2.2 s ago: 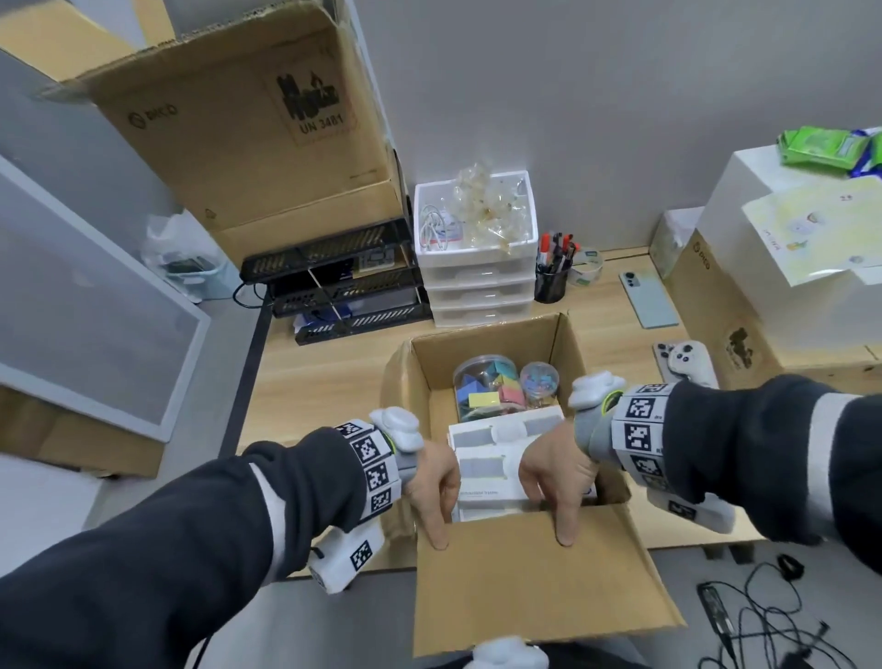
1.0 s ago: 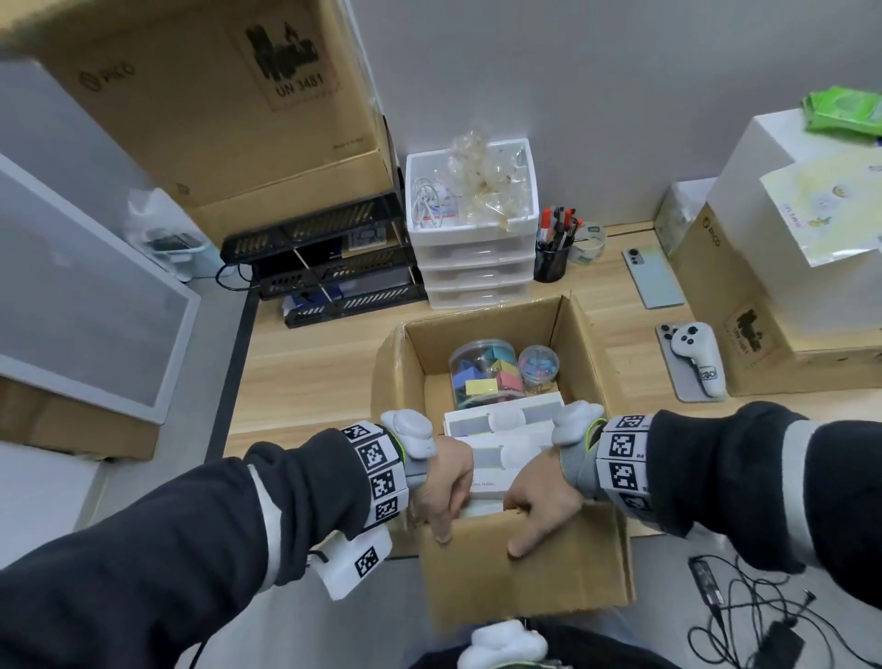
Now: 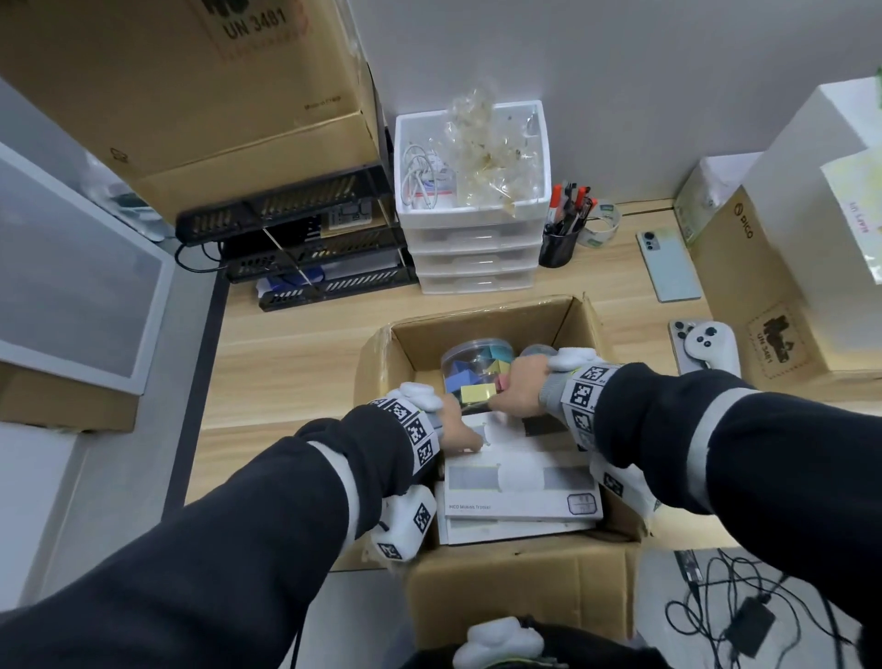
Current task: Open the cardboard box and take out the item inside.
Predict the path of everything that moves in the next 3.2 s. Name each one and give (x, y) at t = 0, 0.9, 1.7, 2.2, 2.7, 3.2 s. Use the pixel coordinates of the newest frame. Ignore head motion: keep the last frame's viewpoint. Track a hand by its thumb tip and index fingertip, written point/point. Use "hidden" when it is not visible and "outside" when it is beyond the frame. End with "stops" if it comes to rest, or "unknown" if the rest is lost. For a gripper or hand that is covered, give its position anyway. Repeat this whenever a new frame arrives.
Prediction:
large clear tub of colorful binder clips: (477, 372) (471, 366) (397, 309) (251, 325) (268, 345) (264, 319)
left hand: (484, 442)/(451, 440) (501, 354)/(450, 365) (398, 310)/(378, 285) (269, 370)/(240, 315) (272, 353)/(254, 357) (274, 346)/(232, 326)
right hand: (493, 400)/(518, 395) (461, 336)/(483, 357) (408, 258)/(399, 312) (223, 295)/(257, 307) (259, 351)/(268, 336) (275, 328)/(279, 305)

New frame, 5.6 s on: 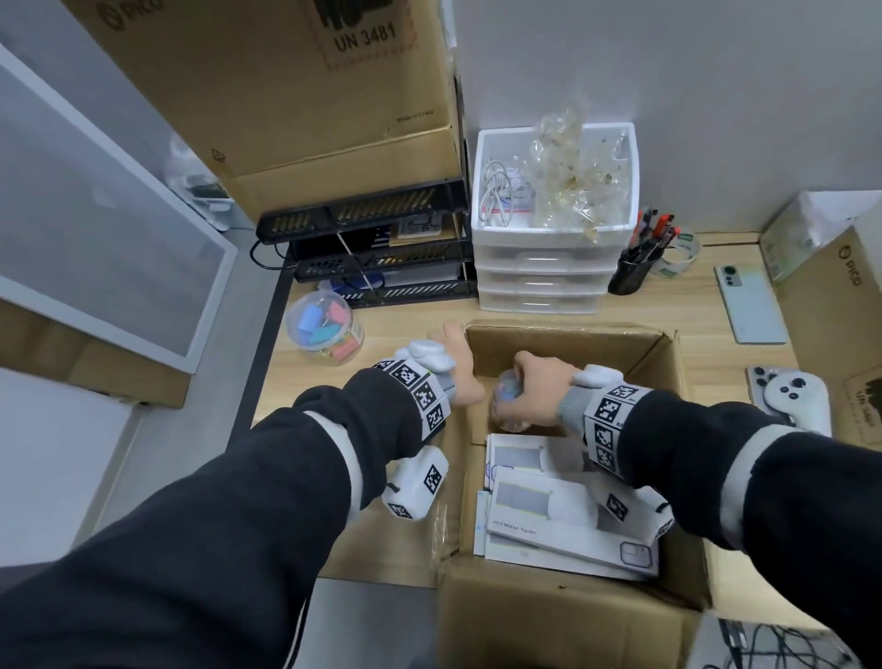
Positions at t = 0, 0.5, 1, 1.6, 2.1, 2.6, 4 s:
small clear tub of colorful clips: (509, 393) (454, 288) (318, 302) (310, 303) stops
white motion tracker package: (549, 457) (549, 457) (549, 457) (549, 457) (549, 457) (549, 457) (602, 405)
left hand: (469, 379)/(450, 338) (479, 316)/(440, 266) (339, 317)/(317, 293) (329, 313)/(304, 298) (433, 322)/(422, 321) (508, 411)/(502, 408) (579, 403)/(551, 354)
right hand: (498, 406)/(518, 386) (438, 306)/(461, 279) (315, 296)/(331, 296) (306, 313)/(313, 316) (431, 308)/(424, 332) (558, 433)/(558, 424) (604, 442)/(587, 380)

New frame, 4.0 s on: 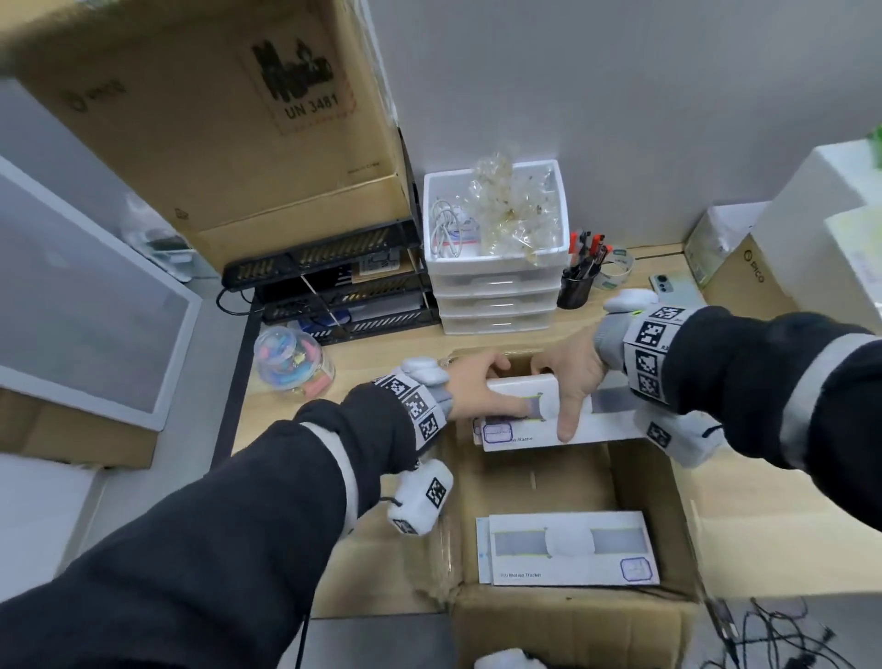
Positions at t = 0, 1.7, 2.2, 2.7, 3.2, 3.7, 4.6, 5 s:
white motion tracker package: (558, 411) (386, 350) stops
white and blue Anker box: hidden (544, 513) (544, 513) (544, 513) hidden hidden hidden (561, 521)
left hand: (535, 411)/(508, 370) (361, 351)/(349, 361) unknown

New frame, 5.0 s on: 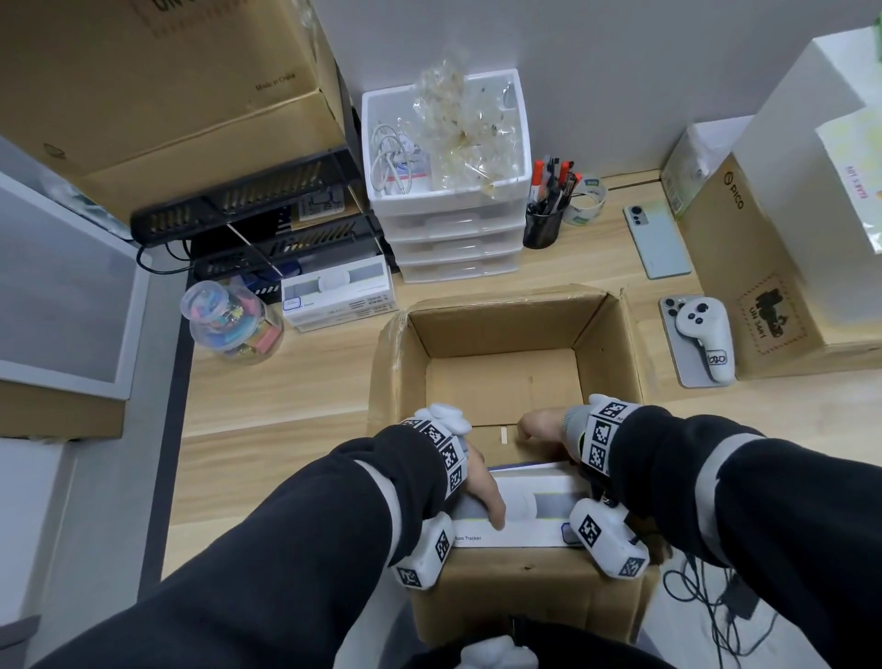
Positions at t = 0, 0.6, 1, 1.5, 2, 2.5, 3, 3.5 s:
white motion tracker package: (521, 506) (526, 506) (503, 393) (442, 319) (351, 199) (264, 248) (284, 245) (299, 252)
white and blue Anker box: (526, 469) (529, 462) (515, 433) (475, 370) (381, 275) (302, 305) (317, 292) (325, 293)
left hand: (510, 533)/(480, 496) (509, 522)/(486, 474) (491, 425)/(468, 400) (430, 338)/(428, 353) (272, 182)/(311, 225) (220, 251)/(245, 266) (249, 247)/(274, 260) (272, 253)/(290, 273)
right hand: (534, 434)/(546, 435) (516, 438)/(532, 455) (498, 303)/(515, 352) (501, 300)/(473, 298) (413, 182)/(401, 191) (304, 221)/(309, 238) (318, 226)/(329, 237) (314, 231)/(332, 241)

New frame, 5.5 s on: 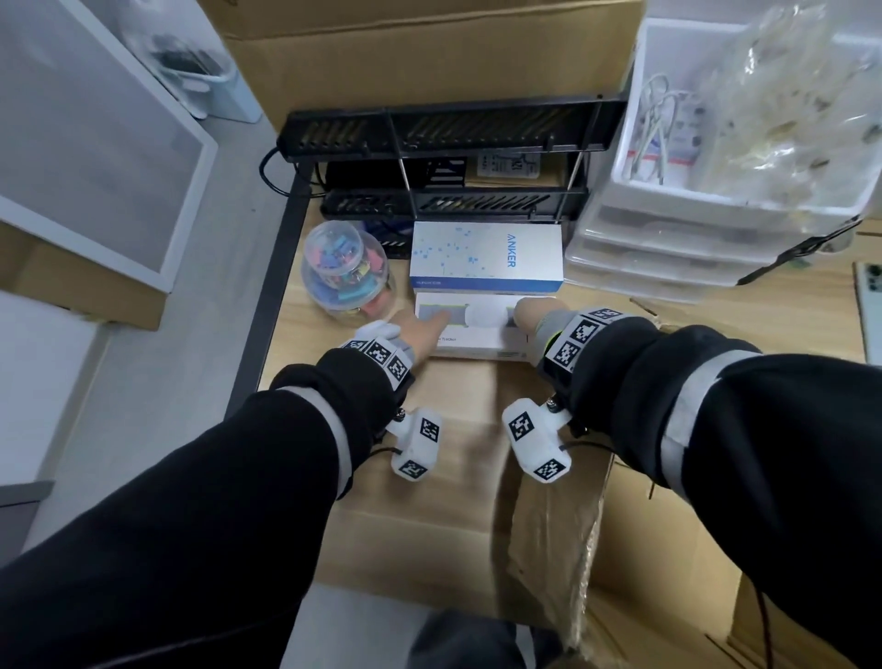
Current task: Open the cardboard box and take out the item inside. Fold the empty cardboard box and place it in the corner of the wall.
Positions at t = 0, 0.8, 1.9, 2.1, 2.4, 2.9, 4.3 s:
left hand: (450, 308)/(425, 325) (419, 328)/(413, 330) (644, 400)/(636, 335) (628, 424)/(608, 400) (624, 420)/(593, 398) (634, 359)/(618, 348) (667, 380)/(615, 373)
right hand: (513, 320)/(517, 320) (495, 270)/(492, 271) outside outside outside outside outside

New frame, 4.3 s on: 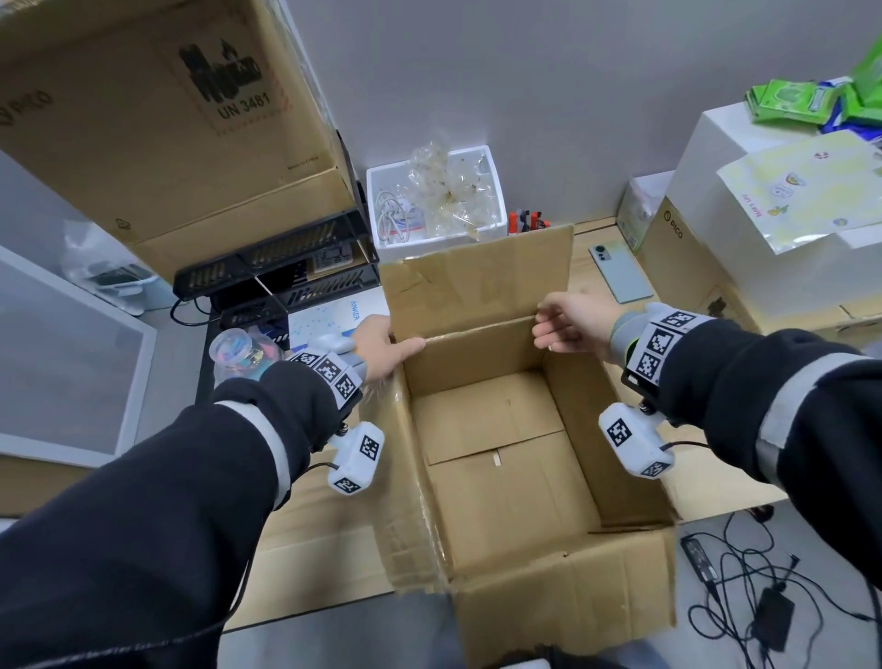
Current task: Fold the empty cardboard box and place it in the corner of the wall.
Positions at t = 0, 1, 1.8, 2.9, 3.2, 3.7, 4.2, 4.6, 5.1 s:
brown cardboard shipping box: (507, 444) (566, 408) (530, 389) (483, 367) (478, 373) (469, 380) (467, 380) (453, 390) (417, 379)
left hand: (424, 338)/(402, 348) (433, 257)/(443, 253) (414, 222)/(412, 229) (321, 229)/(325, 248) (279, 297)/(328, 271) (279, 338)/(337, 275) (330, 321)/(352, 265) (347, 279)/(352, 258) (318, 236)/(326, 237)
right hand: (539, 307)/(536, 320) (488, 394)/(490, 407) (483, 420)/(491, 425) (494, 305)/(479, 231) (496, 289)/(484, 243) (484, 290)/(471, 253) (487, 284)/(471, 248) (482, 293)/(474, 257) (499, 243)/(494, 237)

